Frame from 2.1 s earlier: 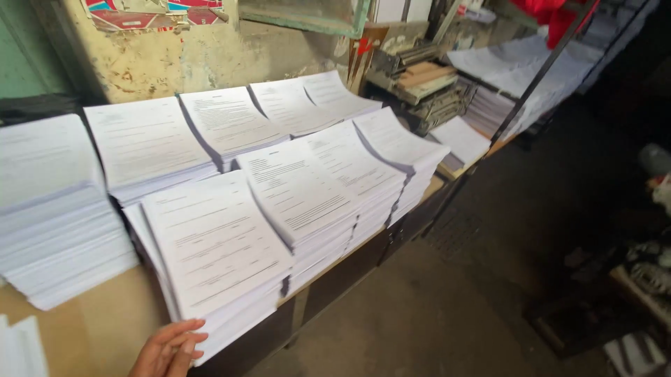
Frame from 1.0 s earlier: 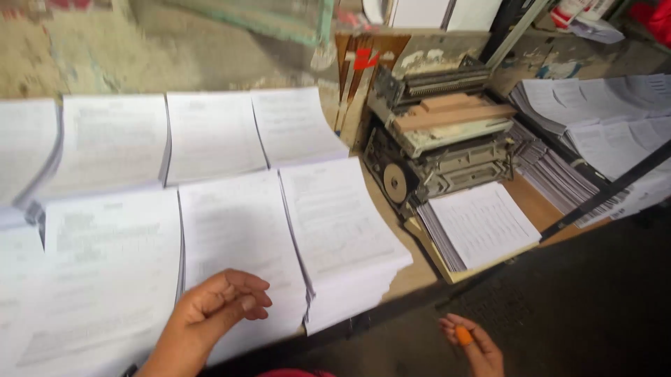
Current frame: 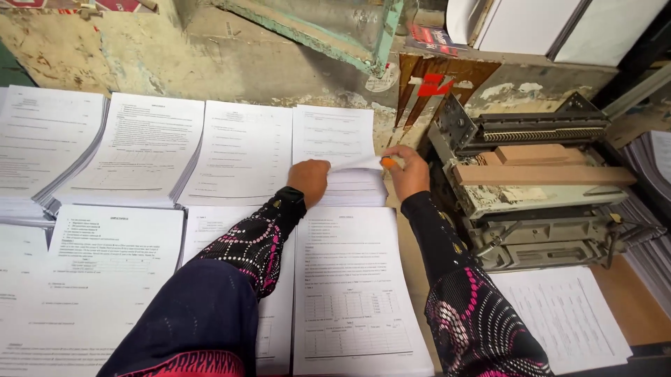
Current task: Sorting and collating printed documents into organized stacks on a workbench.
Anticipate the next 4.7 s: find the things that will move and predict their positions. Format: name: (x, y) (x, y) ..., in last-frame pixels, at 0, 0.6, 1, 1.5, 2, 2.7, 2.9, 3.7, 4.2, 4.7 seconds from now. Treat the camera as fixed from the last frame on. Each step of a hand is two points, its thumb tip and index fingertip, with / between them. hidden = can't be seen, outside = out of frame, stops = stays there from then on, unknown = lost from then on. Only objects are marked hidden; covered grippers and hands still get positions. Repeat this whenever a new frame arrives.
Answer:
bundle of printed sheets: (334, 143) (361, 260) (358, 282) (341, 202) (250, 134) (241, 182) (237, 261) (188, 214) (141, 135) (117, 143)
left hand: (329, 175)/(323, 176) (334, 291)/(345, 283) (377, 374)/(359, 343) (267, 215)/(278, 204) (227, 175)/(228, 183) (173, 196)/(179, 194) (195, 316)/(207, 306) (60, 203)/(85, 184) (108, 173)/(118, 166) (22, 121)/(27, 124)
right hand: (392, 167)/(388, 154) (431, 358)/(410, 345) (422, 331)/(413, 327) (317, 294)/(320, 276) (284, 194)/(283, 189) (279, 339)/(263, 322) (276, 365)/(272, 350) (172, 356)/(181, 331) (178, 185)/(179, 181) (119, 219)/(108, 213)

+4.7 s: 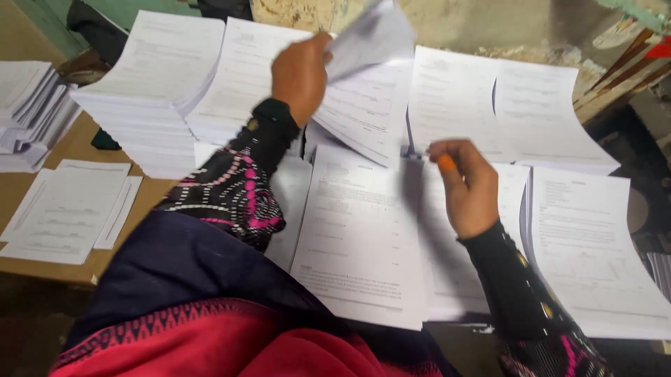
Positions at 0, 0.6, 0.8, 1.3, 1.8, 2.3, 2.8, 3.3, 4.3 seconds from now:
bundle of printed sheets: (365, 84) (383, 228) (382, 233) (385, 242) (268, 1) (255, 64) (193, 101) (239, 224) (230, 225)
left hand: (323, 56)/(324, 60) (351, 292)/(361, 281) (353, 297)/(359, 289) (347, 270)/(348, 266) (191, 38)/(210, 28) (258, 115)/(254, 110) (114, 60)/(143, 54) (202, 285)/(218, 271) (213, 300)/(220, 274)
right hand: (439, 160)/(428, 154) (421, 295)/(411, 286) (415, 311)/(406, 299) (425, 335)/(409, 326) (299, 84)/(307, 52) (296, 120)/(292, 115) (267, 264)/(254, 248) (273, 295)/(277, 289) (278, 281)/(275, 277)

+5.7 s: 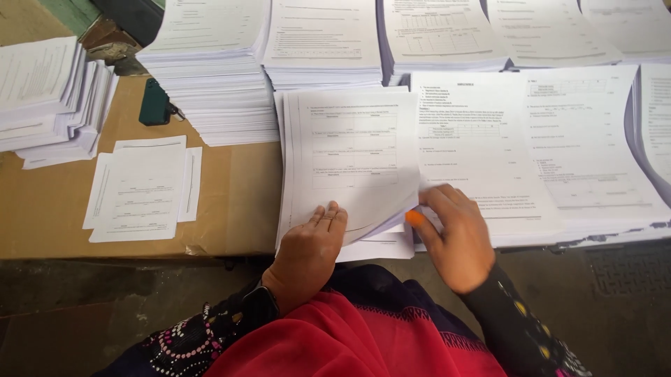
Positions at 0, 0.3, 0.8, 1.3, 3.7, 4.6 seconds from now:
bundle of printed sheets: (351, 165) (336, 174) outside outside (229, 41) (309, 163)
left hand: (335, 232)/(341, 212) (284, 161)/(282, 155) outside (191, 30)/(198, 40) (233, 111)/(237, 115) (206, 171)/(188, 153)
right hand: (406, 219)/(410, 212) (355, 297)/(357, 293) (226, 2)/outside (256, 47)/(252, 42) (296, 74)/(299, 60) (372, 169)/(394, 116)

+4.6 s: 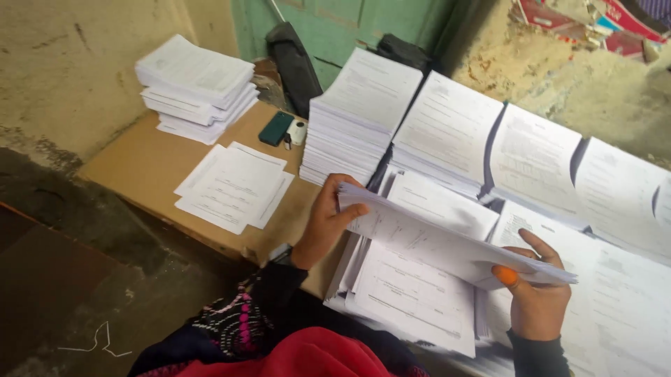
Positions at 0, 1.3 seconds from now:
bundle of printed sheets: (446, 239) (279, 214)
left hand: (369, 208)/(361, 190) (212, 195)/(221, 187)
right hand: (493, 266)/(519, 233) (295, 244)/(328, 217)

